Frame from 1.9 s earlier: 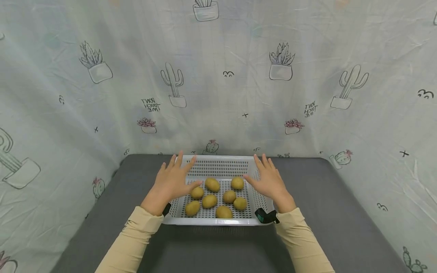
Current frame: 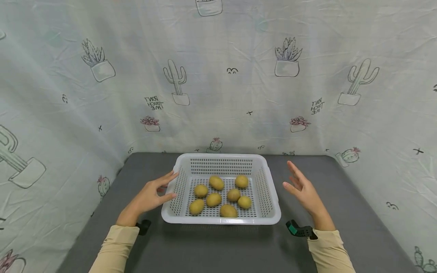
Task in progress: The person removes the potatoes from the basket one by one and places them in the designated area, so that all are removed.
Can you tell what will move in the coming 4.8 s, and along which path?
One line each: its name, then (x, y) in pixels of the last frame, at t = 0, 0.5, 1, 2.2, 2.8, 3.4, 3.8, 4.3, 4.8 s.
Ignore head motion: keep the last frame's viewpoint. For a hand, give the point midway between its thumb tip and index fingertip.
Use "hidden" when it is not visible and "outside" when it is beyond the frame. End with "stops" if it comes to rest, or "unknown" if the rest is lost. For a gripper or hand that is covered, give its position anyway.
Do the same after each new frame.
right hand: (286, 173) (284, 173) (279, 170) (267, 161) (255, 162) (249, 160) (246, 158) (241, 160) (237, 164)

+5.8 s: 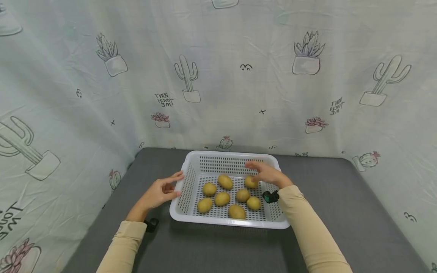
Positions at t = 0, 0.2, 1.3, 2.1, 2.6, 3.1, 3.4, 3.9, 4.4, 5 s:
right hand: (246, 173) (246, 176) (247, 181) (247, 181) (247, 183) (246, 184) (245, 183) (245, 182) (244, 181) (243, 178)

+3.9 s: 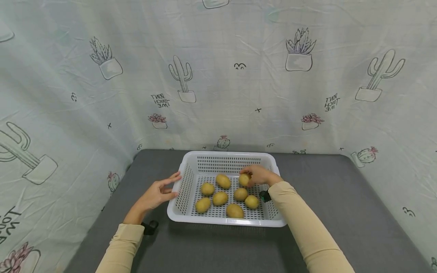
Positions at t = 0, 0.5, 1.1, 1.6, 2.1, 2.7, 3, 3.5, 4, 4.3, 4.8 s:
yellow potato: (245, 180) (245, 179) (243, 176) (242, 175) (242, 171) (243, 164) (247, 164) (263, 162) (290, 165) (299, 170) (302, 178)
right hand: (242, 181) (242, 180) (240, 177) (239, 176) (239, 171) (241, 165) (245, 163) (262, 162) (290, 165) (300, 169) (302, 178)

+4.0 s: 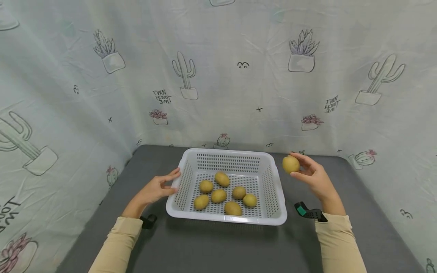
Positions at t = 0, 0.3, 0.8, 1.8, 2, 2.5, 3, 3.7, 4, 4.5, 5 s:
yellow potato: (290, 165) (298, 169) (301, 178) (293, 185) stops
right hand: (290, 164) (300, 169) (301, 178) (292, 184) (292, 184) (294, 184) (298, 184) (304, 178) (302, 171) (290, 164) (275, 160)

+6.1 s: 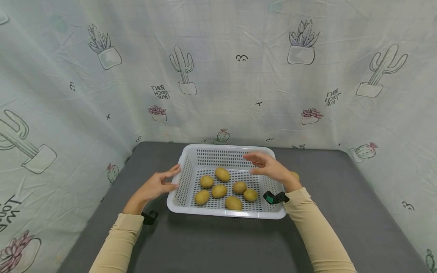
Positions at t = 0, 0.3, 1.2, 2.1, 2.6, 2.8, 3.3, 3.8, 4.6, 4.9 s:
yellow potato: (240, 187) (240, 187) (240, 187) (240, 187) (240, 187) (240, 187) (239, 184) (238, 180) (237, 173) (238, 170)
right hand: (245, 164) (242, 169) (238, 181) (237, 187) (235, 188) (235, 188) (235, 186) (234, 181) (232, 174) (232, 171)

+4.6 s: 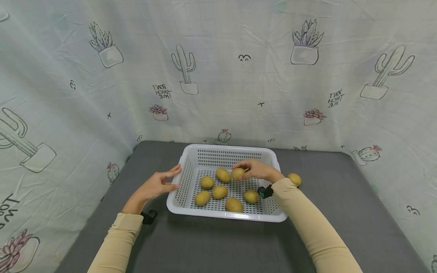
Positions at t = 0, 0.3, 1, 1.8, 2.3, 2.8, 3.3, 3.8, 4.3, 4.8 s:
yellow potato: (238, 174) (239, 171) (242, 163) (251, 156) (262, 153) (285, 155) (300, 162) (308, 170) (311, 175) (312, 179)
right hand: (233, 175) (233, 172) (237, 163) (248, 155) (259, 152) (284, 154) (299, 161) (306, 167) (310, 173) (312, 177)

